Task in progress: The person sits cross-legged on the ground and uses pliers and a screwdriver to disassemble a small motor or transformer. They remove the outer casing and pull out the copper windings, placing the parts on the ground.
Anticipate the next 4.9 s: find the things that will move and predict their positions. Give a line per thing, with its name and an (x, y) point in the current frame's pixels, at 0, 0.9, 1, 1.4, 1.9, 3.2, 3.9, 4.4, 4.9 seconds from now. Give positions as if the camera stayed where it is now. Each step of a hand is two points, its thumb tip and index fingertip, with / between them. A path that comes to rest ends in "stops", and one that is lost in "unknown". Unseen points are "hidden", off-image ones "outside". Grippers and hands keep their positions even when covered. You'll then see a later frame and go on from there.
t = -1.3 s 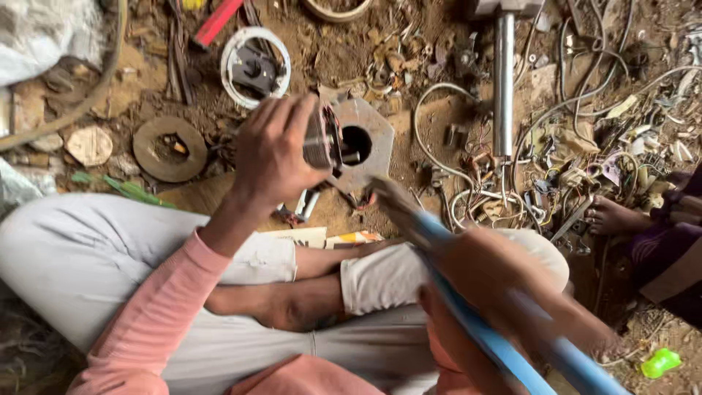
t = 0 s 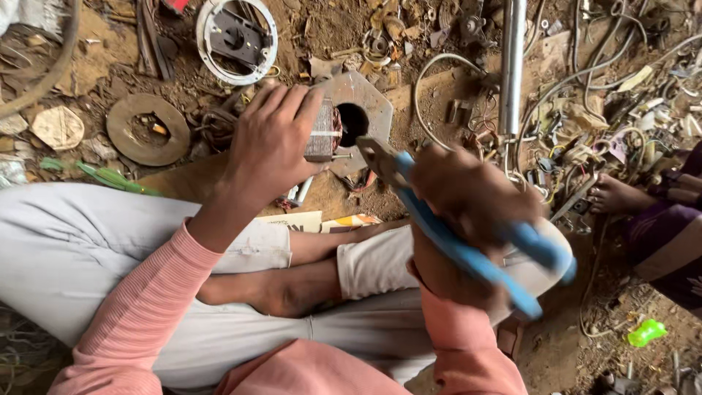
blue-handled pliers: (444, 214) (473, 196) (409, 172) (403, 164) (426, 152) (448, 164) (397, 158) (463, 210) (455, 206)
motor stator with copper windings: (321, 129) (313, 131) (312, 132) (305, 131) (311, 128) (301, 125) (311, 126) (323, 146) (326, 147)
left hand: (336, 164)/(312, 86) (338, 160)/(310, 89) (331, 149)/(309, 90) (335, 156)/(304, 87) (326, 151)/(305, 87) (332, 145)/(294, 87) (328, 156)/(301, 96) (344, 170)/(311, 103) (349, 174)/(313, 103)
right hand: (483, 229)/(475, 218) (471, 190)/(477, 167) (425, 175)/(435, 154) (406, 168)/(410, 143) (437, 160)/(443, 139) (436, 163)/(442, 140) (409, 169)/(420, 143) (455, 184)/(463, 159) (452, 212)/(463, 189)

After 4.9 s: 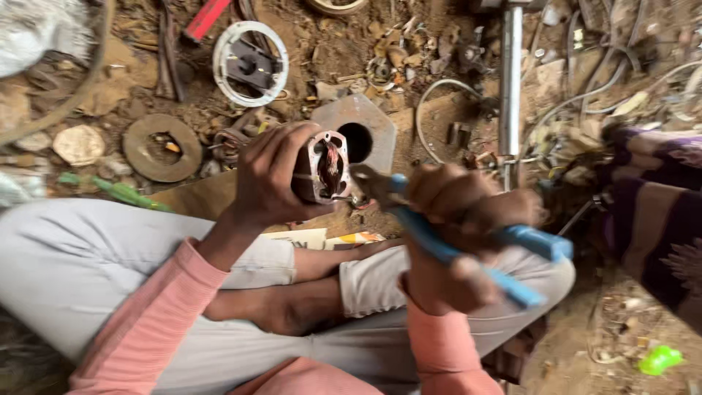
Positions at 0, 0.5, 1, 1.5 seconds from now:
blue-handled pliers: (444, 219) (501, 233) (499, 297) (466, 290)
motor stator with copper windings: (325, 168) (323, 173) (323, 175) (331, 186)
left hand: (347, 193)/(312, 128) (343, 195)/(315, 131) (348, 203)/(313, 136) (354, 207)/(325, 146)
right hand: (441, 225)/(453, 204) (449, 236)/(463, 212) (443, 242)/(456, 214) (430, 246)/(445, 217)

